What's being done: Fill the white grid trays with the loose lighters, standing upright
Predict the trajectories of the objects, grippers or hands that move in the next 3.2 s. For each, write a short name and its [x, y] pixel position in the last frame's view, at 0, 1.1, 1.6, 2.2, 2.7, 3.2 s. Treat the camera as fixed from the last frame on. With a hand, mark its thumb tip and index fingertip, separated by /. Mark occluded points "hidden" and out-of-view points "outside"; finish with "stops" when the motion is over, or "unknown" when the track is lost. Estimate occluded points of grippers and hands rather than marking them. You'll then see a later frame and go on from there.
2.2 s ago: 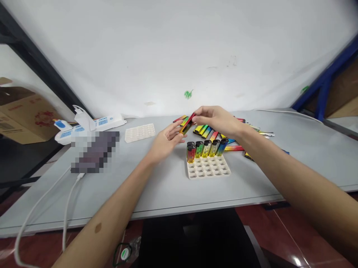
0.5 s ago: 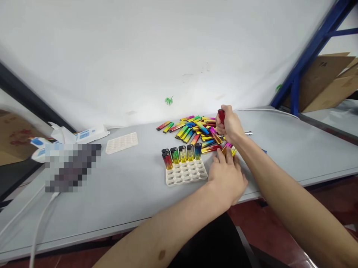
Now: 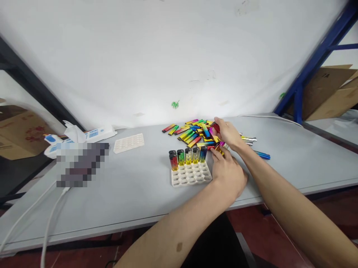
red and gold lighter: [216, 128] [179, 161] [174, 160] stops
magenta and gold lighter: hidden hidden [216, 138] [214, 138] [215, 131] [208, 134]
white grid tray: [191, 172] [190, 176] [184, 174] stops
left hand: [240, 171]/[227, 154] [184, 170]/[181, 149] [179, 170]/[176, 157] [181, 168]/[177, 155] [181, 167]/[176, 156] [181, 167]/[176, 158]
right hand: [215, 117]/[216, 134] [178, 164]/[179, 156] [212, 132]/[219, 138] [211, 138]/[218, 141] [215, 127]/[213, 127] [208, 136]/[208, 129]

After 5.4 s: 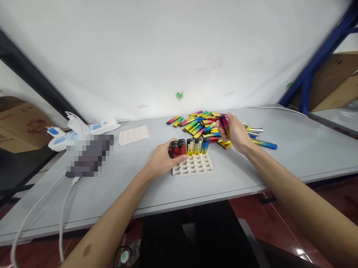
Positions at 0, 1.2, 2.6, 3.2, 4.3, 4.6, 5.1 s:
magenta and gold lighter: [225, 125] [190, 149] stops
silver and gold lighter: hidden hidden [223, 128] [224, 129] [223, 131] [217, 132] [219, 135]
left hand: [189, 156]/[183, 150] [192, 158]/[184, 136] [191, 158]/[184, 144] stops
right hand: [225, 111]/[219, 128] [202, 142]/[204, 141] [226, 112]/[217, 129] [223, 117]/[224, 132] [225, 114]/[220, 131] [216, 125]/[215, 129] [217, 132]/[219, 126]

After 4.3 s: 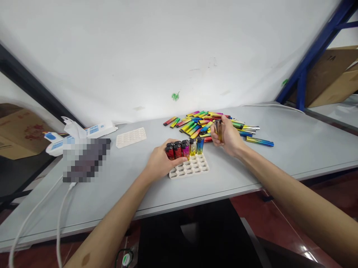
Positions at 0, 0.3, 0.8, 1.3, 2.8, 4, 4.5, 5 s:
silver and gold lighter: [219, 130] [212, 132] [214, 135] [201, 142] [193, 150] stops
magenta and gold lighter: hidden hidden hidden hidden [223, 137] [219, 129] [224, 132] hidden
right hand: [220, 113]/[215, 130] [210, 125]/[210, 129] [211, 132]/[213, 126] [203, 137]/[209, 130] [213, 137]/[228, 134] [214, 124]/[216, 130] [223, 121]/[226, 137] unknown

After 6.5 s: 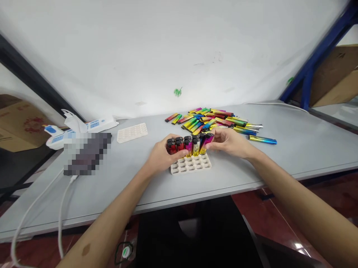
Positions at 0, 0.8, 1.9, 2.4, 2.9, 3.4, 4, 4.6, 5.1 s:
red and gold lighter: hidden hidden [224, 128] [229, 129] [227, 130] [223, 133] [171, 150] [170, 150] [172, 153]
left hand: [190, 151]/[182, 142] [189, 151]/[182, 142] [189, 150]/[183, 143] [189, 150]/[183, 143] [185, 155]/[179, 141] [169, 158]/[173, 144] [172, 162]/[176, 151] [178, 158]/[175, 152] [178, 158]/[173, 153]
right hand: [206, 148]/[209, 144] [208, 142]/[211, 142] [221, 118]/[222, 125] [225, 119]/[229, 133] [224, 121]/[228, 135] [218, 124]/[218, 130] [175, 152]/[179, 147] [169, 152]/[174, 148] [190, 121]/[190, 126]

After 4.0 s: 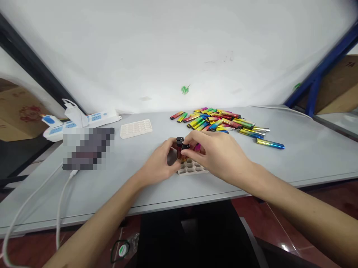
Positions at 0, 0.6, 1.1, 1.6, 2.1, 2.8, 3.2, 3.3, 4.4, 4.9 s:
blue and gold lighter: [219, 133] [219, 133] [219, 133] [219, 133] [219, 135] [226, 129] [233, 128] stops
left hand: [179, 161]/[183, 150] [186, 157]/[183, 151] [186, 157]/[179, 152] [184, 157]/[178, 151] [185, 158]/[178, 152] [185, 159]/[178, 152] [184, 157]/[178, 151] [184, 156]/[178, 150] [183, 158]/[181, 142] [179, 151]/[179, 143]
right hand: [185, 152]/[188, 146] [178, 151]/[183, 147] [203, 120]/[201, 125] [224, 136]/[224, 131] [226, 137]/[223, 132] [226, 125]/[224, 127] [233, 113]/[224, 127] [234, 111]/[227, 131] [232, 116]/[232, 132] [236, 121]/[234, 125]

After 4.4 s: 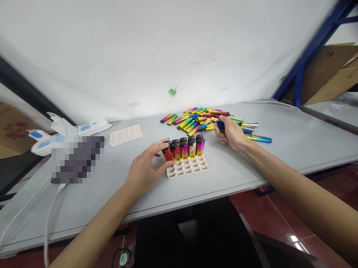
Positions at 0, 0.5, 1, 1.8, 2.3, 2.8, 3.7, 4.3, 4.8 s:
blue and gold lighter: [221, 127] [215, 126] [180, 157] [177, 155] stops
left hand: [172, 161]/[167, 145] [165, 155]/[164, 148] [164, 158]/[167, 150] [169, 163]/[179, 148] [175, 163]/[165, 136] [177, 163]/[168, 154] stops
right hand: [219, 115]/[219, 130] [215, 121]/[215, 125] [181, 162]/[177, 154] [210, 126]/[203, 121] [205, 121]/[204, 120] [208, 113]/[207, 126] [209, 111]/[208, 127] [210, 113]/[211, 128] [212, 110]/[207, 128]

